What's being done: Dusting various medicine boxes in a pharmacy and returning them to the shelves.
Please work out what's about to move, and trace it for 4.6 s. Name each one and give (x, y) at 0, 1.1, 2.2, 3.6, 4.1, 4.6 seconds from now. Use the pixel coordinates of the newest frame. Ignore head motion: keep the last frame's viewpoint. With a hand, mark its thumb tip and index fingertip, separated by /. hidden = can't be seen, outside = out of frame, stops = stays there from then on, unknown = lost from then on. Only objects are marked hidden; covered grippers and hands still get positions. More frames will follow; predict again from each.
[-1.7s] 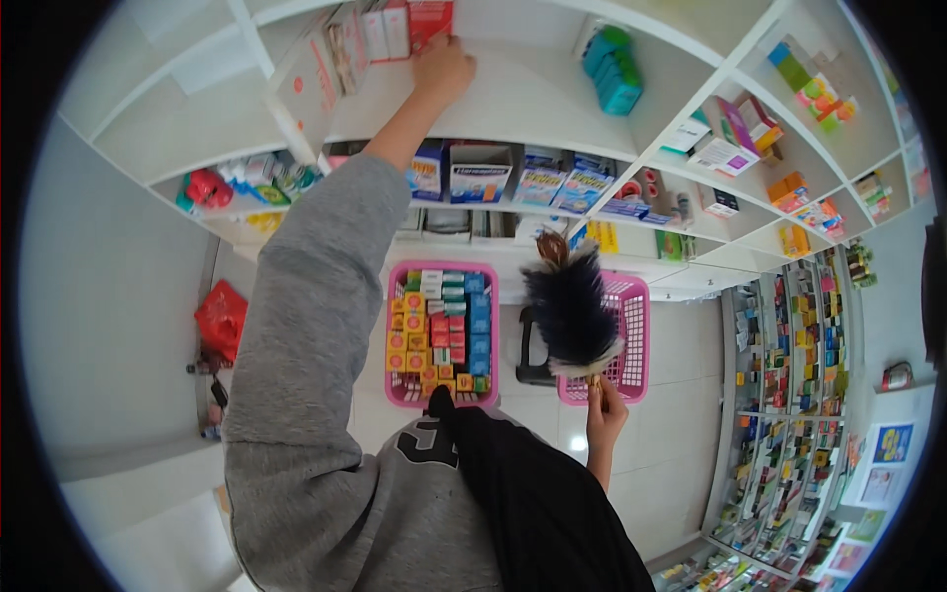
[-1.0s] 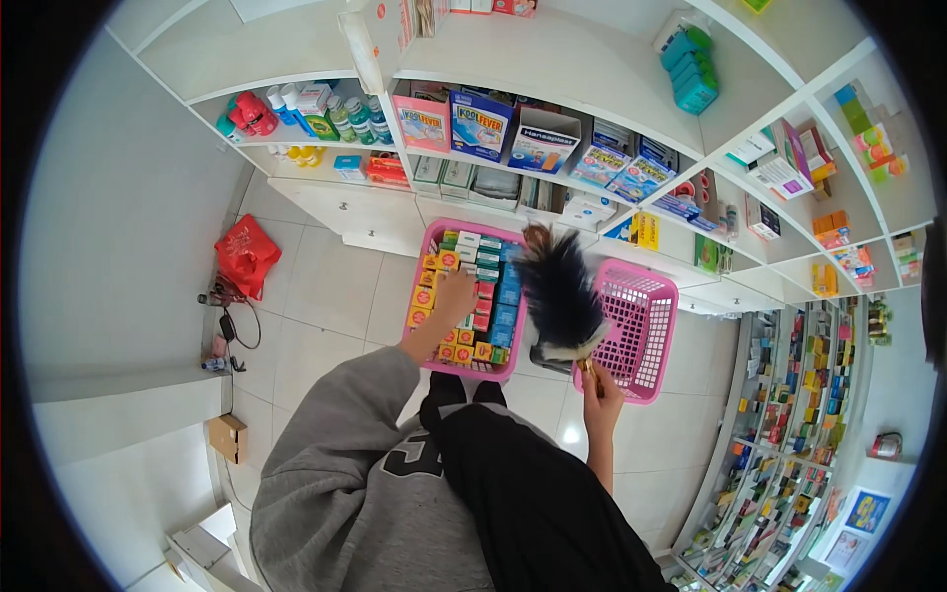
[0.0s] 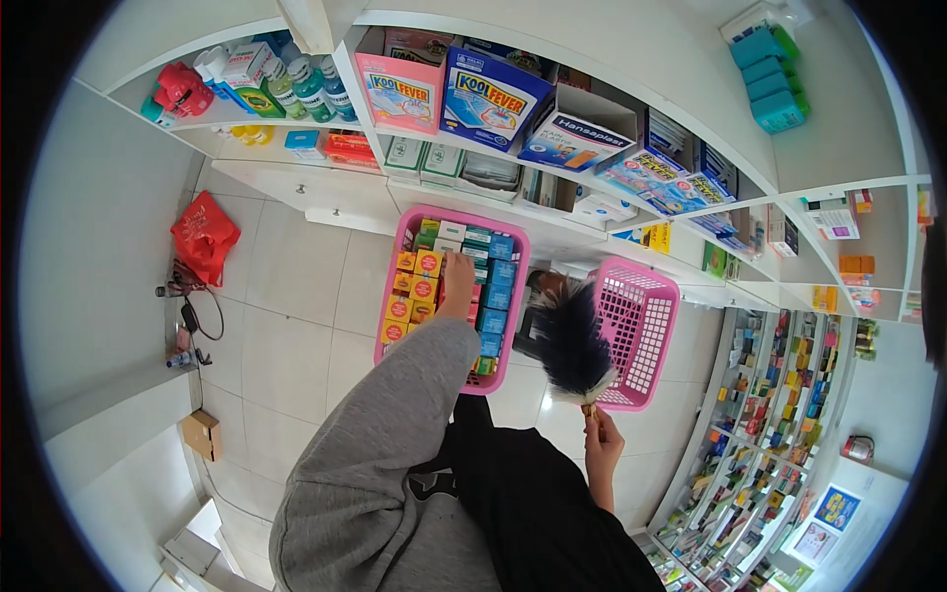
black feather duster: (571, 343) (561, 357) (591, 284) (497, 363) (612, 309) (524, 379)
yellow and red Sakatonik box: hidden hidden (484, 294) (470, 305) (482, 360) (468, 377)
left hand: (462, 267)/(461, 258) (464, 258)/(464, 253) (481, 311)/(485, 260) (424, 318)/(471, 308) (451, 358)/(503, 357) (440, 350)/(484, 347)
right hand: (590, 420)/(592, 409) (579, 431)/(581, 421) (571, 394)/(585, 370) (605, 424)/(596, 399) (650, 424)/(642, 399) (605, 456)/(597, 433)

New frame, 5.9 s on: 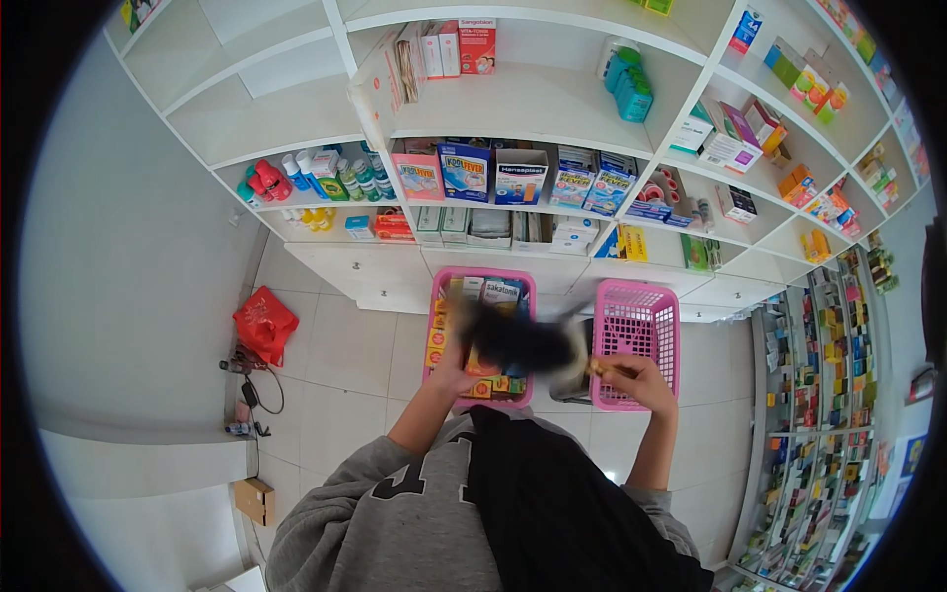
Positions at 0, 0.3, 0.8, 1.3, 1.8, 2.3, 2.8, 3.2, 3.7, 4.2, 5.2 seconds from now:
black feather duster: (518, 342) (515, 353) (533, 307) (512, 366) (516, 356) (506, 356) (529, 334) (531, 312) (506, 389) (539, 310) (522, 356)
yellow and red Sakatonik box: (493, 314) (494, 303) (486, 348) (493, 303) (494, 310) (492, 307) (485, 368) (486, 358) (495, 318) (495, 356) (497, 314)

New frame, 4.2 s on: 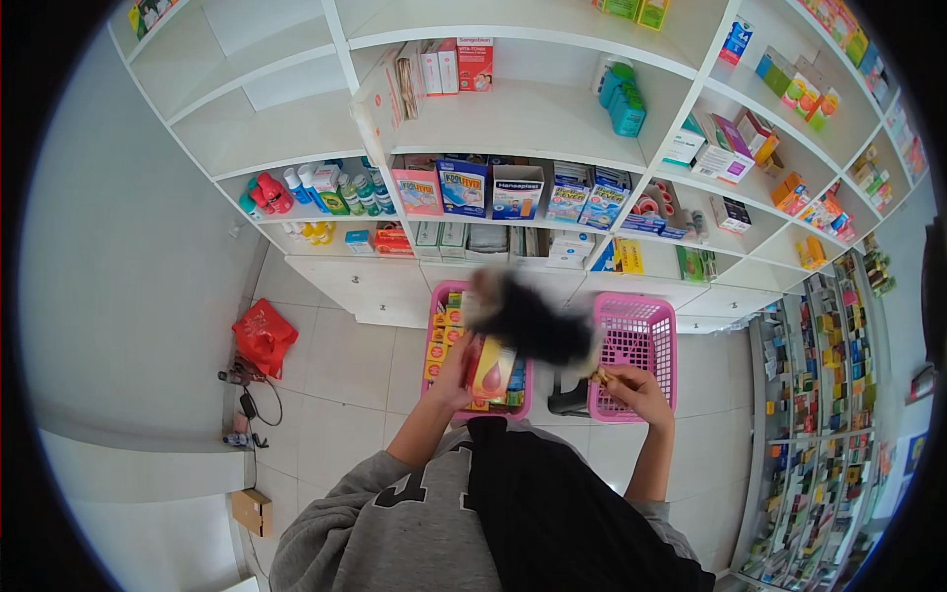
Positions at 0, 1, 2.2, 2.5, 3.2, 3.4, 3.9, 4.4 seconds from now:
black feather duster: (536, 323) (519, 367) (503, 353) (522, 315) (550, 322) (587, 302) (555, 315) (519, 303)
yellow and red Sakatonik box: (493, 367) (494, 326) (481, 335) (478, 337) (489, 331) (497, 311) (495, 316) (470, 305)
left hand: (468, 331)/(499, 327) (462, 336)/(495, 333) (491, 360)/(476, 320) (489, 357)/(472, 323) (496, 330)/(490, 288) (505, 305)/(483, 262) (469, 297)/(491, 295) (462, 293)/(478, 290)
right hand: (605, 398)/(596, 380) (609, 398)/(599, 386) (593, 392)/(588, 374) (591, 392)/(588, 376) (585, 384)/(583, 368) (592, 380)/(590, 365) (577, 387)/(580, 369) (567, 377)/(570, 357)

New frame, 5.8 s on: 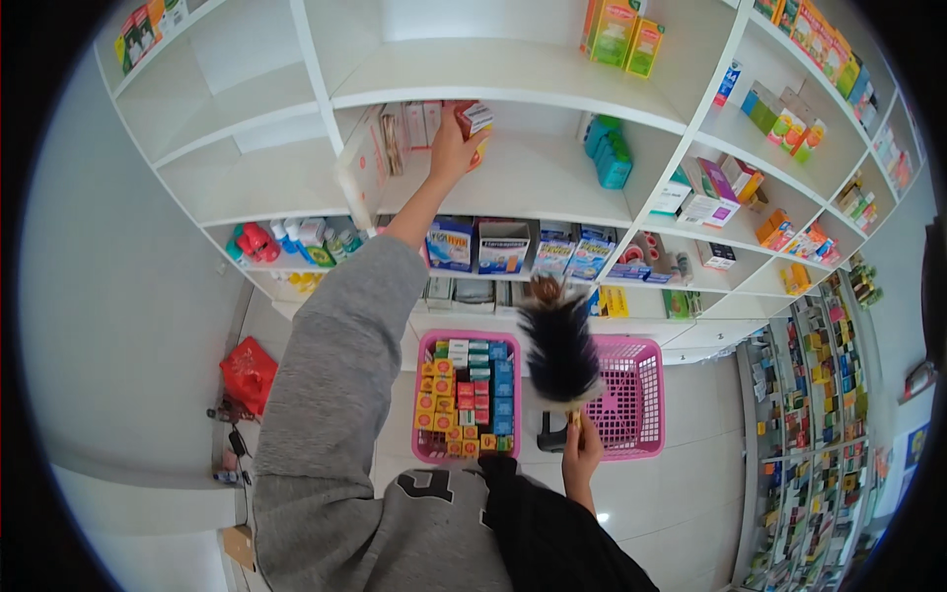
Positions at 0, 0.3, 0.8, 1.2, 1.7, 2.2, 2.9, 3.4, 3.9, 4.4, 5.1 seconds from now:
black feather duster: (561, 349) (564, 357) (562, 366) (549, 376) (524, 400) (518, 401) (431, 414) (460, 403) (417, 489) (362, 432) (304, 446)
yellow and red Sakatonik box: (473, 130) (474, 130) (451, 122) (449, 130) stops
yellow-orange medicine box: hidden (423, 415) (423, 415) (426, 418) (428, 421) (427, 432) (396, 420) (422, 437) (401, 444) (328, 461) (277, 403)
left hand: (490, 132)/(457, 100) (481, 144)/(473, 113) (471, 165)/(469, 141) (438, 366)/(433, 349) (437, 440)/(426, 413) (427, 444)/(419, 423) (377, 387)/(404, 380) (404, 403)/(432, 402) (384, 428)/(419, 430) (316, 418)/(343, 421) (261, 399)/(290, 399)
right hand: (574, 425)/(581, 410) (572, 432)/(577, 418) (568, 440)/(570, 427) (553, 446)/(555, 436) (531, 467)/(534, 457) (527, 469)/(529, 459) (489, 456)/(486, 445) (518, 474)/(513, 460) (502, 495)/(494, 481) (425, 497)/(422, 481) (361, 476)/(358, 461)

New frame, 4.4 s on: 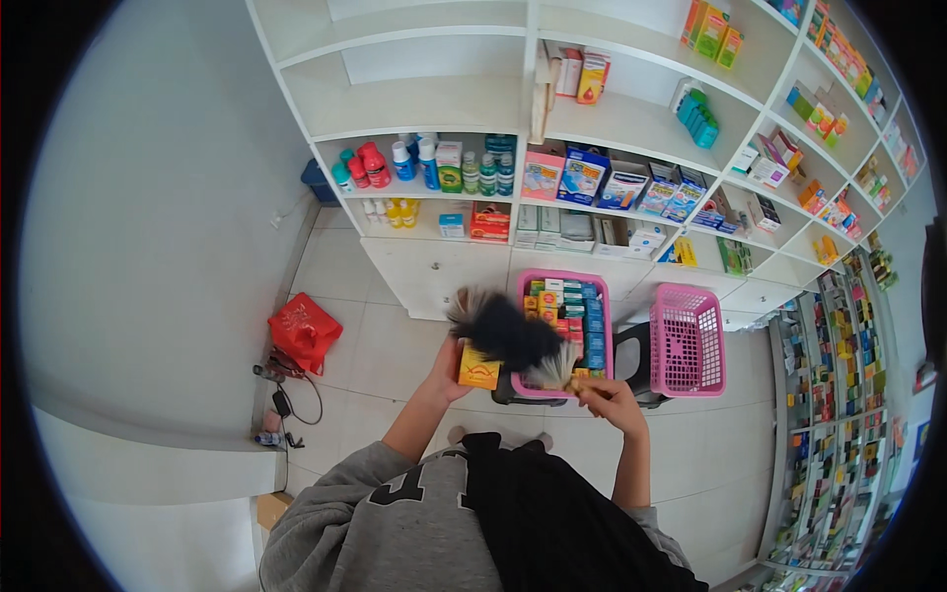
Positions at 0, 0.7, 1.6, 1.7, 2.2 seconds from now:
black feather duster: (512, 336) (438, 360) (466, 250) (450, 303) (468, 249)
yellow-orange medicine box: (479, 367) (422, 308) (420, 280) (434, 256) (438, 279)
left hand: (461, 325)/(492, 326) (390, 310)/(429, 307) (404, 259)/(436, 258) (406, 255)/(442, 256) (425, 261)/(449, 260)
right hand: (579, 396)/(572, 382) (514, 382)/(507, 367) (525, 309)/(519, 298) stops

